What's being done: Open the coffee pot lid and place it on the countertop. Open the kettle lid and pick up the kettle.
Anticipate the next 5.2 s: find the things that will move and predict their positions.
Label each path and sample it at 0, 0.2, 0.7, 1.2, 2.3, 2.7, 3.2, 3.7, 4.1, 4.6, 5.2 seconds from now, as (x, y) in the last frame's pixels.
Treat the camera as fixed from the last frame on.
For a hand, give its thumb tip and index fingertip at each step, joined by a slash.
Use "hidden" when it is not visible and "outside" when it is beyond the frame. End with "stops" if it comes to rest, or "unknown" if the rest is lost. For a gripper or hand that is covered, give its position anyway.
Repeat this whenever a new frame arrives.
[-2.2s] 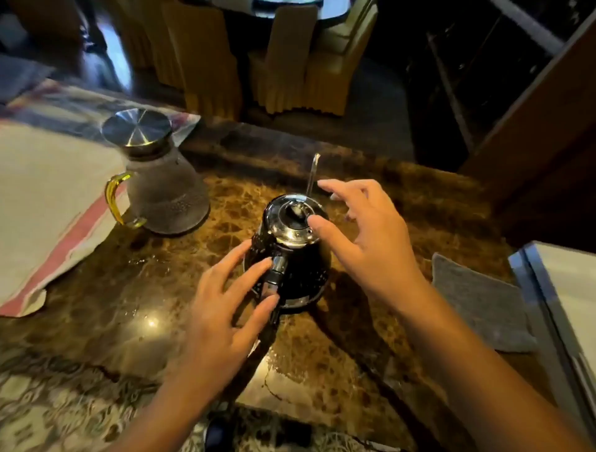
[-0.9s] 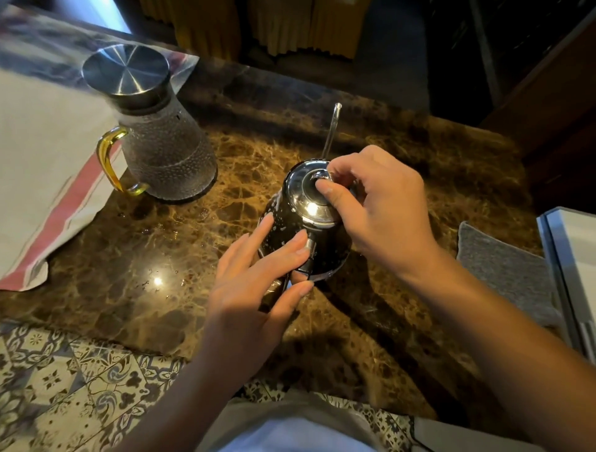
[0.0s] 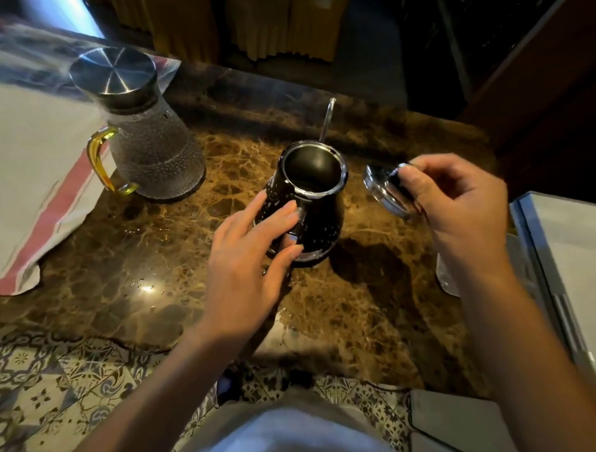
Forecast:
small chrome coffee pot lid with knob: (388, 189) (384, 253) (373, 306) (374, 310) stops
flat round steel pitcher lid: (114, 75) (114, 75) (114, 75) (114, 75) (114, 75) (114, 75) (109, 75) (107, 64) (133, 33) (187, 115) (276, 289)
textured glass pitcher with yellow handle: (154, 149) (154, 149) (154, 149) (154, 149) (154, 149) (149, 151) (146, 148) (143, 144) (145, 135) (149, 137) (149, 140)
black gooseneck coffee pot: (306, 207) (308, 205) (310, 195) (312, 196) (299, 204) stops
left hand: (292, 248)/(289, 213) (294, 247)/(290, 214) (301, 230)/(296, 198) (302, 233)/(295, 199) (100, 174)/(34, 127) (93, 148)/(87, 120) (93, 143)/(94, 127) (89, 139)/(93, 127) (95, 140)/(96, 127) (98, 144)/(98, 131) (93, 141)/(95, 131)
right hand: (406, 170)/(404, 169) (399, 244)/(400, 238) (379, 303)/(382, 297) (376, 309)/(380, 302) (147, 105)/(144, 11) (89, 98)/(89, 40) (76, 95)/(85, 37) (74, 82)/(83, 46) (108, 16)/(118, 24) (157, 85)/(175, 65) (250, 325)/(261, 232)

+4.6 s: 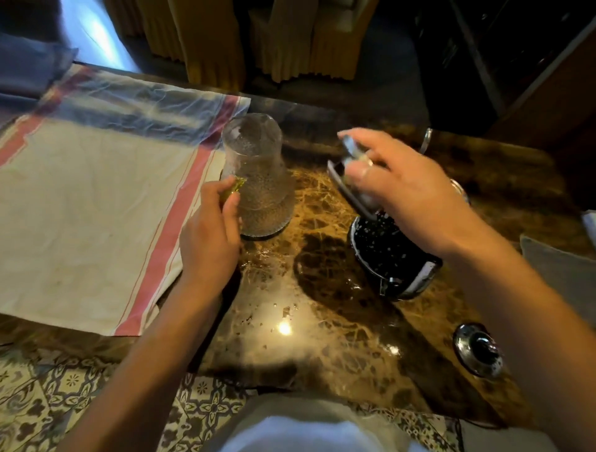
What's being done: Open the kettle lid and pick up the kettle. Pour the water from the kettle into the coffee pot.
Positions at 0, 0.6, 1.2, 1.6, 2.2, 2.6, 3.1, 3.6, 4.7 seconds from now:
flat round steel pitcher lid: (355, 177) (453, 346) (423, 357) (415, 353) (412, 357) stops
textured glass pitcher with yellow handle: (259, 182) (264, 186) (264, 186) (259, 184) (257, 184) (258, 183) (269, 182) (305, 202) (316, 207)
black gooseneck coffee pot: (396, 248) (396, 248) (396, 248) (396, 248) (401, 231) (404, 229) (404, 224) stops
left hand: (232, 195)/(227, 182) (231, 193)/(226, 182) (229, 197)/(230, 182) (228, 197)/(227, 183) (229, 200)/(231, 179) (223, 193)/(240, 205) (239, 173)/(251, 207) (294, 165)/(276, 191) (339, 160)/(303, 179)
right hand: (352, 158)/(338, 131) (433, 382)/(429, 287) (391, 371)/(421, 315) (387, 364)/(422, 319) (439, 254)/(407, 271) (429, 250)/(404, 268) (433, 244)/(412, 270) (432, 242)/(413, 269) (412, 248)/(397, 276)

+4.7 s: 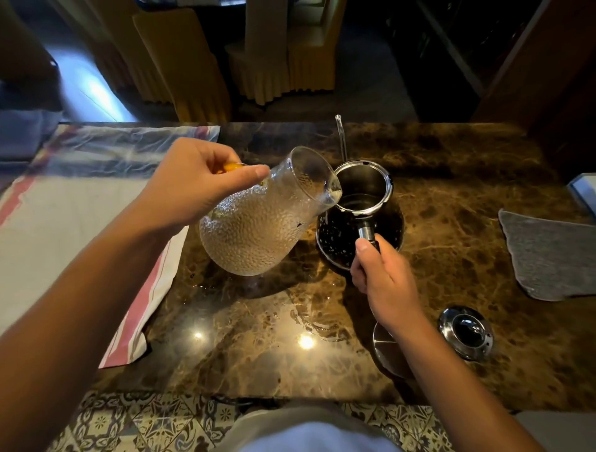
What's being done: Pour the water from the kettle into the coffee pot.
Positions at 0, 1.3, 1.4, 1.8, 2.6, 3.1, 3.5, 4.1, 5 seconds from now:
textured glass pitcher with yellow handle: (265, 216) (263, 198) (264, 196) (264, 182) (261, 181) (266, 178) (266, 176) (266, 175) (274, 174)
left hand: (266, 169)/(241, 192) (286, 150)/(247, 162) (290, 146)/(250, 158) (304, 134)/(268, 142) (303, 131)/(266, 137) (314, 132)/(281, 132) (321, 132)/(289, 128) (324, 130)/(291, 127) (333, 131)/(297, 125)
right hand: (359, 240)/(355, 269) (361, 232)/(361, 264) (362, 230)/(361, 263) (360, 230)/(361, 264) (356, 230)/(357, 264) (362, 230)/(360, 265) stops

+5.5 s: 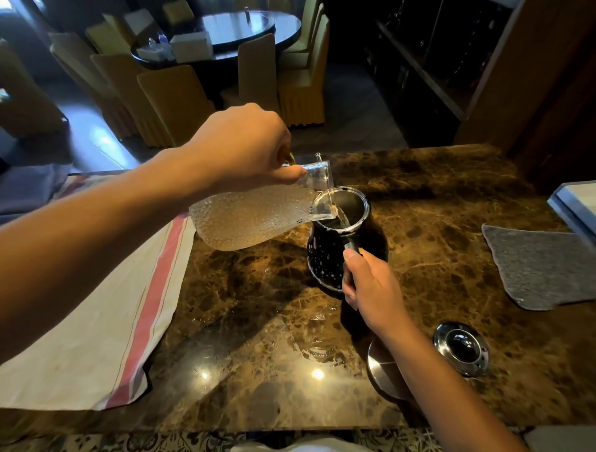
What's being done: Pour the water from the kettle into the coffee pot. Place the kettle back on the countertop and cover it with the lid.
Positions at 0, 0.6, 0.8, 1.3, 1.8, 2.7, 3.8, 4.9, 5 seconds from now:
flat round steel pitcher lid: (385, 370) (385, 370) (385, 370) (385, 370) (385, 370) (385, 370) (385, 370) (232, 228) (209, 208)
textured glass pitcher with yellow handle: (258, 209) (260, 210) (261, 211) (274, 208) (242, 206) (214, 226) (216, 233) stops
black gooseneck coffee pot: (346, 240) (346, 240) (347, 241) (346, 241) (341, 243) (336, 243) (323, 251) stops
left hand: (309, 167)/(276, 164) (309, 167)/(276, 163) (307, 167)/(275, 165) (287, 159)/(259, 177) (201, 159)/(204, 187) (173, 224)/(195, 250) (179, 243)/(199, 267) (175, 245)/(198, 265) (173, 244)/(200, 261)
right hand: (345, 252)/(348, 284) (347, 250)/(352, 283) (349, 250)/(352, 282) (350, 249)/(352, 280) (358, 250)/(353, 277) (359, 249)/(353, 277) (375, 342)/(381, 307) (215, 238)/(227, 192) (193, 216)/(205, 176)

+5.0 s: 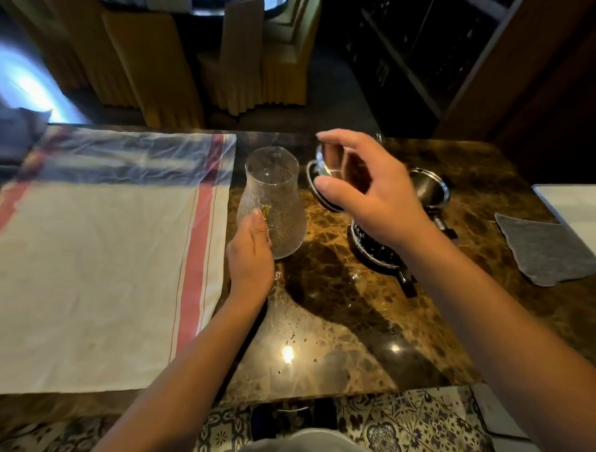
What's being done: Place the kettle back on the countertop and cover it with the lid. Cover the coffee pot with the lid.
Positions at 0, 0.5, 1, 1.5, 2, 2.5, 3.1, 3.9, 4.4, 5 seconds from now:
small chrome coffee pot lid with knob: (517, 317) (517, 317) (517, 317) (517, 317) (517, 317) (517, 317) (522, 316) (522, 255) (464, 183) (433, 197)
flat round steel pitcher lid: (335, 174) (278, 154) (261, 166) (263, 164) (273, 164) stops
textured glass pitcher with yellow handle: (274, 205) (274, 211) (275, 220) (275, 220) (277, 214) stops
black gooseneck coffee pot: (396, 228) (396, 228) (396, 228) (396, 228) (396, 228) (396, 228) (421, 221) (415, 226) (412, 230) (410, 230)
left hand: (254, 212)/(270, 232) (258, 212)/(272, 237) (259, 212)/(272, 238) (259, 211)/(272, 236) (276, 226)/(262, 226) (408, 243)/(397, 232) (457, 252)/(439, 234) (440, 261)/(431, 231) (431, 261)/(425, 231) (434, 262)/(422, 232)
right hand: (318, 181)/(322, 140) (258, 165)/(258, 133) (240, 179)/(237, 151) (242, 171)/(242, 147) (302, 180)/(302, 143) (511, 253)/(499, 229) (502, 312)/(497, 312) (505, 245)/(507, 246) (456, 167)/(454, 167) (415, 180)/(418, 178)

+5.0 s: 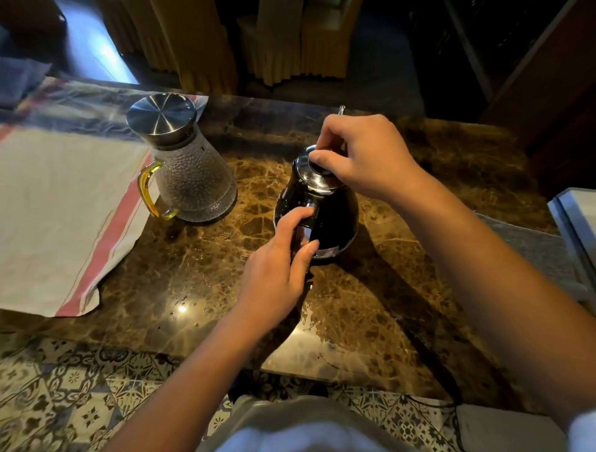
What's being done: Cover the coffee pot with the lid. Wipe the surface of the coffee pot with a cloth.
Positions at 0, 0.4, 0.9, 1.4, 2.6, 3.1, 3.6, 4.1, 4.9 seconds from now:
gray cloth: (535, 247) (535, 247) (535, 247) (522, 256) (368, 173) (344, 202) (343, 221) (350, 172) hidden
left hand: (313, 244)/(305, 208) (313, 243)/(308, 208) (311, 243)/(304, 207) (310, 243)/(302, 207) (311, 243)/(303, 207) (301, 181)/(297, 166) (325, 176)/(341, 135) (329, 181)/(337, 133) (332, 179)/(328, 131)
right hand: (307, 149)/(317, 148) (303, 148)/(313, 144) (408, 180)/(414, 158) (466, 246)/(514, 248) (399, 157)/(381, 153) (356, 182)/(356, 173) (355, 198)/(354, 181) (350, 161)/(333, 164) (348, 160)/(321, 171)

